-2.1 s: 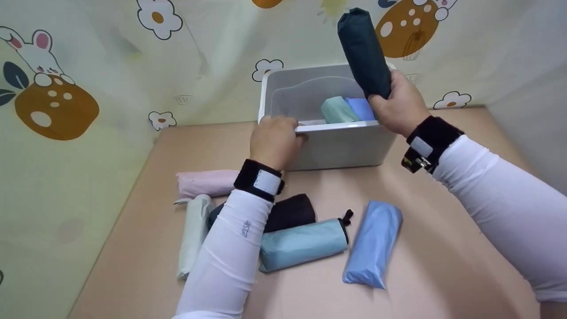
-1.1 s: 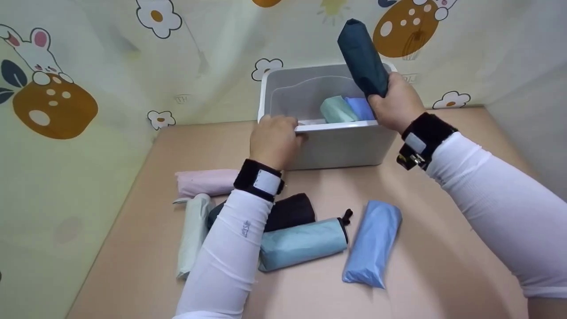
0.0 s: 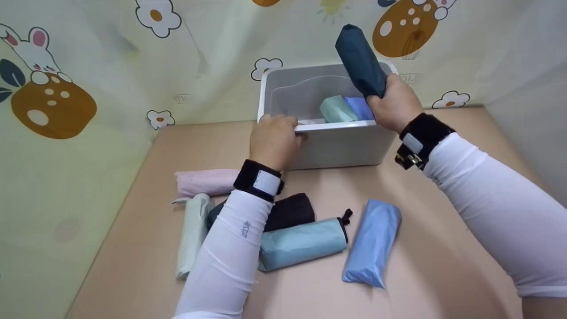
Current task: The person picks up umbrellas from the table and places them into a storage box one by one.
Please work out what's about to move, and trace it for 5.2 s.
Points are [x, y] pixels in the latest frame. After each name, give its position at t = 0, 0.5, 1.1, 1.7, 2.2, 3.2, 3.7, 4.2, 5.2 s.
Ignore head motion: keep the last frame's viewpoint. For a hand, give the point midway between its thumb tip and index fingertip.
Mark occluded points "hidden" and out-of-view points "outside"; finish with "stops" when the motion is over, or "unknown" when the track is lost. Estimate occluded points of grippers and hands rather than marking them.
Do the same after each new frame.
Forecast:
dark teal folded umbrella: [361, 64] [360, 67] [357, 71] [354, 74] [351, 80] [347, 96] [353, 94] [373, 97] [373, 97]
right hand: [371, 94] [370, 94] [369, 99] [369, 99] [367, 101] [362, 108] [359, 100] [357, 136] [373, 224]

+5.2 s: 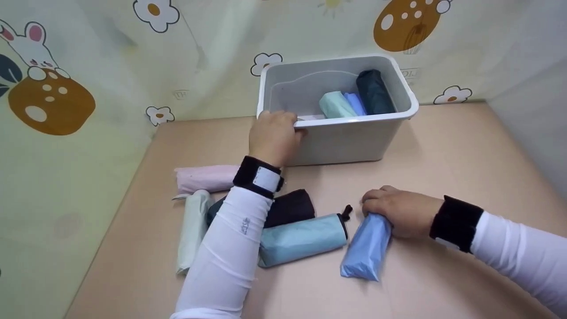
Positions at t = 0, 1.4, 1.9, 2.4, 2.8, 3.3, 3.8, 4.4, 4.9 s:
sky blue folded umbrella: [369, 243] [364, 44] [348, 53] [327, 68] [320, 72] [319, 81] [317, 101] [312, 109] [309, 110]
right hand: [374, 221] [365, 69] [348, 74] [333, 81] [325, 82] [323, 93] [325, 106] [322, 111] [320, 109]

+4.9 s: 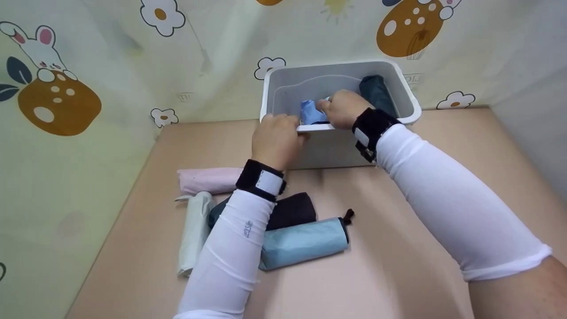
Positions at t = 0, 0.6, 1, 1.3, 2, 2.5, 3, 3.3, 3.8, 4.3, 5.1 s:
pink folded umbrella: [213, 181] [213, 181] [213, 181] [213, 181] [213, 181] [213, 181] [221, 184] [220, 185] [226, 178] [225, 169] [227, 161]
left hand: [299, 135] [299, 134] [299, 135] [299, 133] [257, 147] [214, 169] [205, 181] [201, 177] [215, 173] [225, 173] [224, 180]
right hand: [323, 113] [352, 86] [397, 87] [398, 96] stops

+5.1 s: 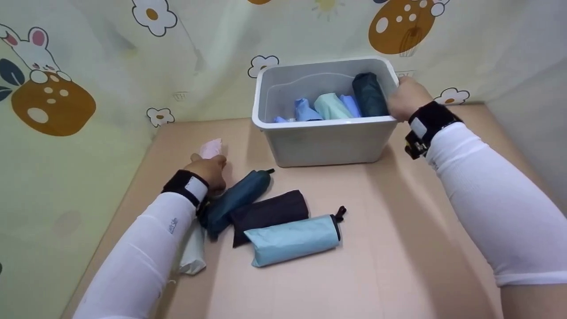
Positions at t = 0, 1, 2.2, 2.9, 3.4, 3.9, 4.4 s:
pink folded umbrella: [210, 159] [216, 93] [284, 77] [288, 85] [289, 88] [298, 105] [299, 106]
left hand: [218, 178] [223, 98] [291, 88] [295, 98] [293, 101] [294, 104] [296, 97]

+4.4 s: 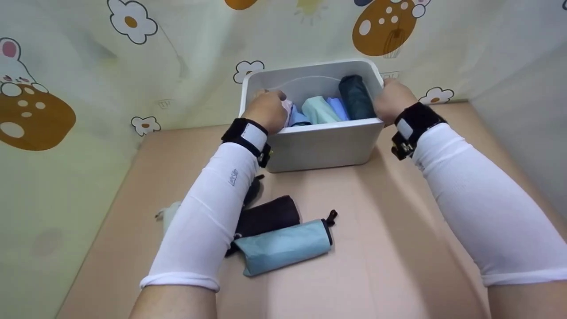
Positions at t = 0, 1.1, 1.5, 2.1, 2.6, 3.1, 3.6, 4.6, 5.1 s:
off-white folded umbrella: [169, 216] [169, 216] [169, 216] [169, 216] [180, 248] [180, 247] [180, 245] [177, 202] [184, 152]
left hand: [282, 102] [242, 139] [216, 166] unknown

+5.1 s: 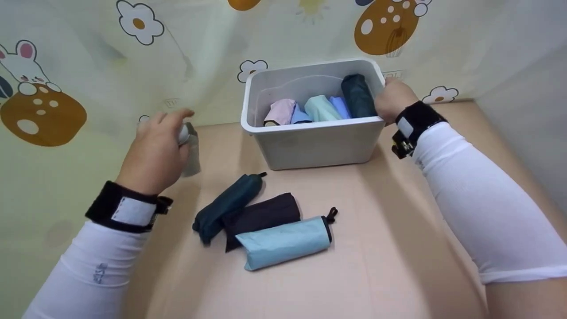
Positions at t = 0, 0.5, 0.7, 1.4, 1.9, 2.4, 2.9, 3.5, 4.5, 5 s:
off-white folded umbrella: [187, 149] [207, 108] [222, 94] [277, 99] [292, 100] [299, 104] stops
left hand: [187, 132] [208, 105] [220, 95] [276, 96] [294, 103] [296, 107] [295, 112] [297, 113] [308, 121] [310, 118]

